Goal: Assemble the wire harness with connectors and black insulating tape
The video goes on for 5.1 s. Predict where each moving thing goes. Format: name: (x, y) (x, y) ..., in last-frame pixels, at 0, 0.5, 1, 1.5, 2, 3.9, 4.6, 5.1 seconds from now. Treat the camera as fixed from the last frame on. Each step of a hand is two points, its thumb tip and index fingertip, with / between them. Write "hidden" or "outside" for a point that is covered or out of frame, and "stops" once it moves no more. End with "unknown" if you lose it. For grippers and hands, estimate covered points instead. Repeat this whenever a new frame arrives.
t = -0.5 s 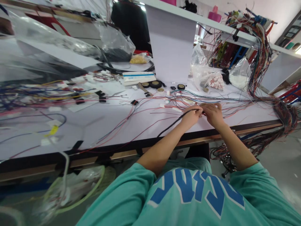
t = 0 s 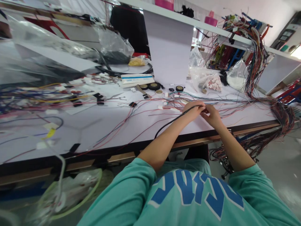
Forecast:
black insulating tape roll: (205, 110) (204, 112) (201, 112) (200, 116) (204, 116) (199, 112) (199, 113) (205, 122)
left hand: (203, 107)/(205, 110) (205, 107)/(205, 111) (204, 110)/(204, 112) (205, 112)/(203, 115) (202, 112)/(202, 116) (201, 119)/(200, 119) (203, 115)/(199, 112) (204, 118)/(202, 115)
right hand: (201, 113)/(200, 110) (201, 113)/(203, 110) (202, 113)/(206, 110) (200, 117)/(203, 110) (204, 123)/(198, 122) (203, 112)/(206, 111) (202, 113)/(207, 115) (204, 113)/(207, 113)

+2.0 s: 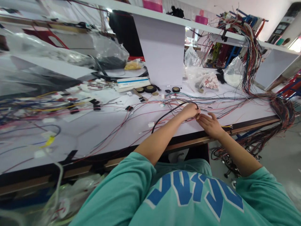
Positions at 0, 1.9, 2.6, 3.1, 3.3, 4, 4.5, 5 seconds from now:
black-taped wire harness with white connector: (187, 102) (190, 109) (189, 107) (189, 106) (187, 106) stops
black insulating tape roll: (199, 116) (195, 112) (193, 113) (200, 122) (202, 121) (204, 120) (203, 120) hidden
left hand: (199, 111)/(199, 116) (198, 118)/(197, 119) (200, 115)/(196, 111) (200, 118)/(199, 114) (201, 119)/(200, 116) (203, 117)/(201, 118) (203, 119)/(199, 122) (199, 117)/(198, 120)
right hand: (202, 123)/(195, 122) (200, 111)/(203, 110) (198, 113)/(204, 114) (200, 112)/(203, 113) (199, 113)/(202, 113) (204, 122)/(202, 119) (204, 119)/(199, 117) (200, 118)/(201, 120)

